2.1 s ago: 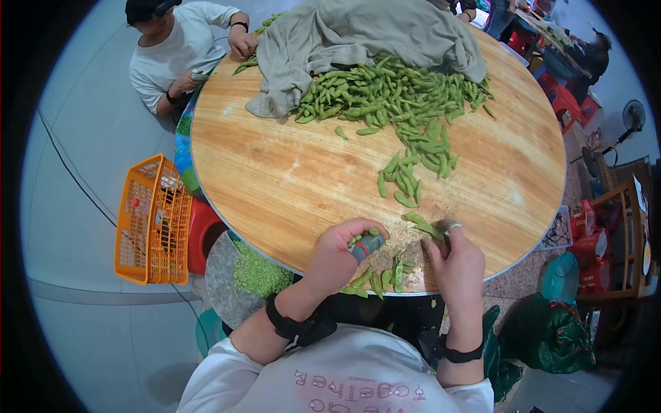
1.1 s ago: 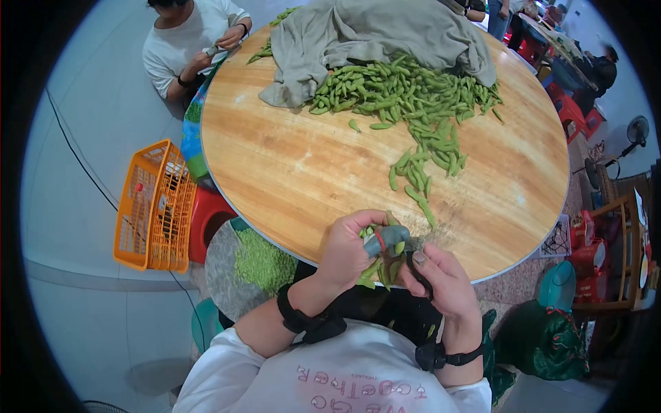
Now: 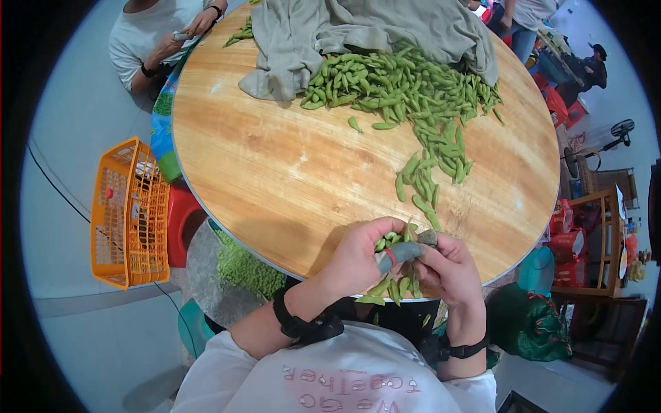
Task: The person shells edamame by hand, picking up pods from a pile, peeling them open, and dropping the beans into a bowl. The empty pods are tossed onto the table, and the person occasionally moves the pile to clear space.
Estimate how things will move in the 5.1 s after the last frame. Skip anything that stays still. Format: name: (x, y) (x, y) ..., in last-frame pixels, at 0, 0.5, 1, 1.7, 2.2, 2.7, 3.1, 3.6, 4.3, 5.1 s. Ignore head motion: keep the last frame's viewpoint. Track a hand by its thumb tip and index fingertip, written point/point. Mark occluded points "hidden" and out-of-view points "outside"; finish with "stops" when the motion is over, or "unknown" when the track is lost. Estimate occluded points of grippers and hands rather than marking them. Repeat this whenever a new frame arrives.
green edamame pod: (433, 220) (409, 244) (417, 270) (411, 235) (414, 292) hidden hidden hidden hidden hidden
green edamame pod: (420, 203) (420, 203) (420, 203) (420, 203) (420, 203) (437, 200) (431, 244) (445, 230) (432, 239) hidden
left hand: (409, 251)/(413, 238) (406, 258)/(415, 222) (414, 278)/(430, 268) (408, 247)/(408, 241) (382, 251)/(397, 238) (203, 260)/(193, 246) (411, 287)/(439, 261) (445, 242)/(449, 234) (438, 258)/(440, 247) (385, 234)/(396, 231)
right hand: (420, 247)/(418, 257) (418, 240)/(417, 238) (441, 265)/(438, 271) (421, 240)/(420, 241) (416, 280)/(414, 278) (438, 220)/(441, 212) (444, 252)/(441, 247) (465, 253)/(453, 261) (441, 257)/(437, 262) (449, 206)/(453, 197)

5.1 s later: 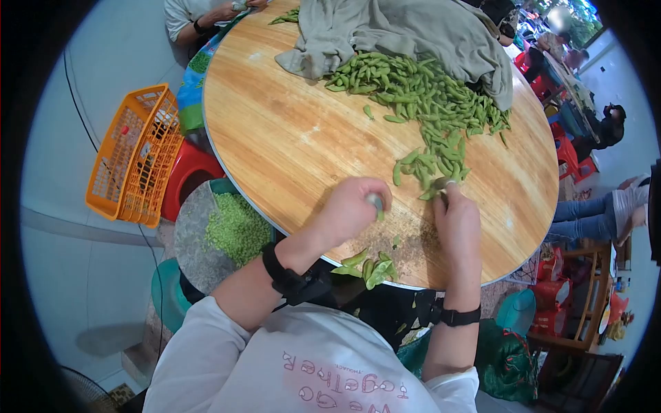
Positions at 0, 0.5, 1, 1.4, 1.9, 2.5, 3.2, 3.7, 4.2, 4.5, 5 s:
green edamame pod: (431, 192) (420, 205) (407, 230) (412, 237) hidden hidden hidden hidden hidden hidden hidden
green edamame pod: hidden hidden hidden (425, 177) (420, 182) (414, 217) (410, 250) (416, 233) (413, 219) (410, 232) hidden
handful of shelled beans: hidden (382, 236) hidden hidden hidden (379, 223) (387, 228) (392, 231) (383, 219) (386, 232) (384, 224)
left hand: (375, 206)/(386, 205) (401, 261)/(412, 245) (407, 217)/(410, 213) (413, 234)/(417, 226) (381, 202)/(391, 191) (404, 232)/(410, 214) (405, 246)/(413, 243) (409, 249)/(419, 233) (405, 228)/(414, 213) (406, 239)/(413, 229) (401, 232)/(410, 230)
right hand: (440, 198)/(446, 191) (425, 214)/(431, 208) (427, 235)/(414, 250) (421, 236)/(408, 240) (413, 198)/(412, 206) (423, 226)/(419, 229) (419, 249)/(410, 257) (426, 245)/(416, 248) (413, 237)/(415, 235) (418, 242)/(421, 243) (431, 178)/(442, 180)

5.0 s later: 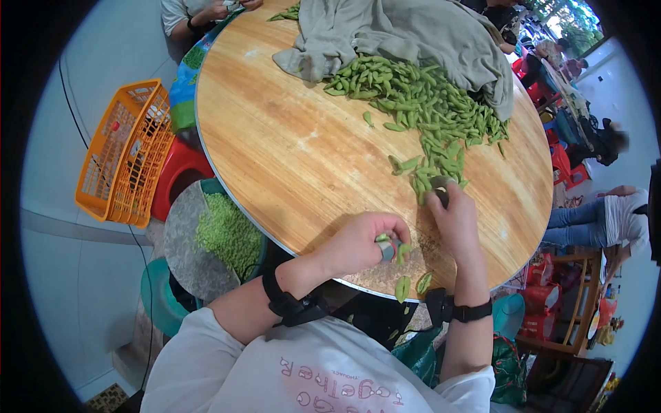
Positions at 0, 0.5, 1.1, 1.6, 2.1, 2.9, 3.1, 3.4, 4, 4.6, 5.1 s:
green edamame pod: (423, 193) (412, 225) (408, 254) (417, 240) hidden hidden hidden hidden hidden hidden hidden
green edamame pod: hidden hidden hidden hidden hidden (454, 240) (433, 236) (411, 250) (409, 236) (421, 255) (404, 266)
green edamame pod: hidden hidden hidden hidden hidden hidden hidden hidden hidden (432, 225) (422, 246)
left hand: (400, 247)/(408, 246) (409, 242)/(410, 234) (401, 250)/(403, 248) (407, 256)/(413, 237) (398, 244)/(410, 233) (391, 227)/(409, 224) (410, 253)/(424, 243) (402, 240)/(408, 227) (418, 256)/(417, 241) (411, 242)/(422, 236) (400, 250)/(412, 256)
right hand: (431, 191)/(441, 193) (405, 253)/(412, 243) (418, 256)/(413, 270) (421, 258)/(414, 268) (421, 255)/(420, 259) (462, 244)/(454, 247) (439, 250)/(436, 251) (425, 261)/(416, 281) (418, 256)/(413, 262) (431, 261)/(422, 263) (433, 260)/(443, 243)

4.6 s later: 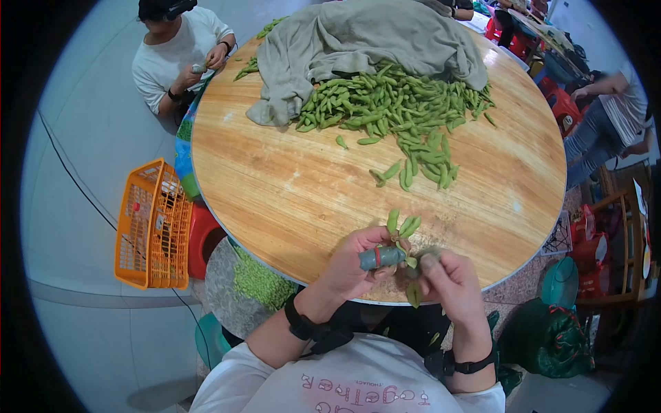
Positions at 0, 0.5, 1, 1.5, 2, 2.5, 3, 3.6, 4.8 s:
green edamame pod: (409, 259) (398, 273) hidden hidden hidden hidden hidden hidden hidden
green edamame pod: (411, 227) (406, 251) (418, 237) (401, 245) (405, 248) (407, 245) (408, 249) hidden hidden
green edamame pod: hidden hidden hidden (391, 223) (391, 223) (391, 223) (391, 223) (391, 223) (396, 249)
handful of shelled beans: hidden hidden hidden (375, 243) (379, 251) (385, 254) (387, 255) hidden (368, 238)
left hand: (393, 249)/(404, 241) (392, 259)/(403, 262) (401, 253)/(415, 238) (396, 249)/(401, 236) (400, 260)/(402, 253) (412, 264)/(405, 249) (409, 263)/(407, 253) (392, 253)/(402, 251) (388, 239)/(388, 231)
right hand: (421, 262)/(415, 266) (425, 261)/(428, 242) (426, 248)/(423, 243) (416, 255)/(410, 272) (415, 260)/(413, 276) (415, 258)/(417, 268) (416, 258)/(418, 270) (426, 255)/(428, 252) (415, 257)/(410, 280)

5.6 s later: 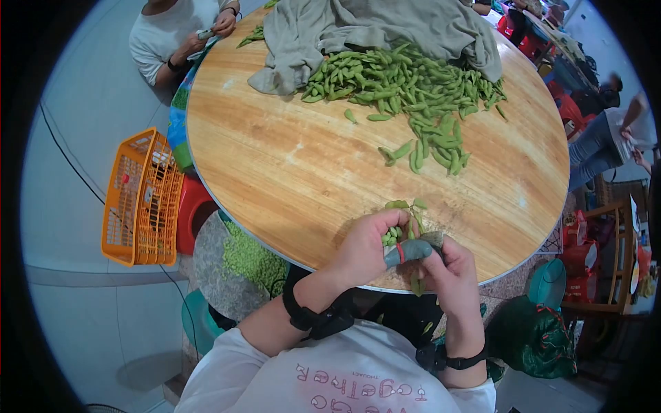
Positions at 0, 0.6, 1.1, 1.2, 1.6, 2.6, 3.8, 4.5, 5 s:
green edamame pod: hidden (427, 150) (442, 213) (425, 241) (405, 245) (398, 201) (414, 253) hidden hidden
green edamame pod: hidden hidden (349, 174) (349, 174) (349, 174) (349, 174) (349, 174) (355, 178) (385, 253)
handful of shelled beans: (391, 236) (389, 230) (387, 225) (390, 231) (374, 227) hidden (389, 239) hidden hidden
left hand: (419, 252)/(416, 238) (405, 257)/(425, 246) (411, 235)/(420, 206) (410, 240)/(430, 225) (405, 231)/(403, 223) (396, 219)/(404, 202) (411, 256)/(417, 242) (203, 259)/(200, 239) (373, 266)/(386, 249)
right hand: (424, 245)/(416, 250) (427, 151)/(439, 153) (449, 221)/(441, 217) (435, 247)/(425, 245) (421, 254)/(412, 265) (397, 231)/(407, 232) (431, 223)/(429, 221) (353, 181)/(367, 175) (393, 253)/(390, 247)

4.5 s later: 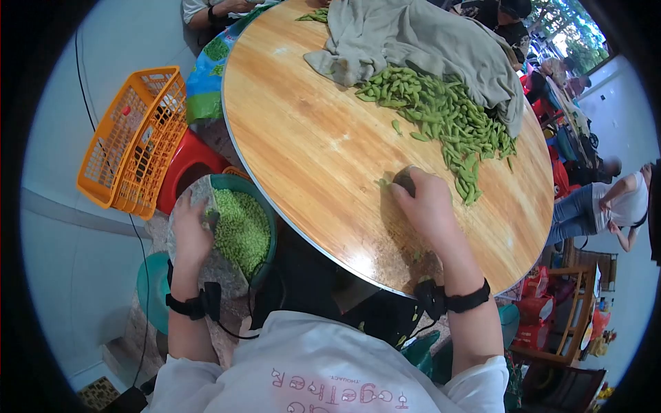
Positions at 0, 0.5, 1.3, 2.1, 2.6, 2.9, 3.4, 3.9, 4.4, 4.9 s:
green edamame pod: (395, 184) (425, 255) (458, 243) (446, 254) (444, 235) (418, 246) (432, 248) (425, 279) (432, 279) (431, 272)
left hand: (200, 221)/(203, 199) (416, 265)/(435, 251) (462, 255)/(464, 252) (453, 260)/(456, 251) (433, 230)/(442, 227) (422, 225)/(428, 223) (426, 241)/(432, 234) (429, 255)/(432, 254) (444, 267)/(445, 253) (433, 258)/(436, 253)
right hand: (396, 186)/(408, 184) (434, 256)/(430, 251) (467, 266)/(457, 269) (458, 266)/(456, 278) (450, 243)/(442, 248) (427, 249)/(433, 257) (437, 253)/(440, 257) (430, 270)/(430, 279) (447, 269)/(444, 274) (451, 265)/(448, 274)

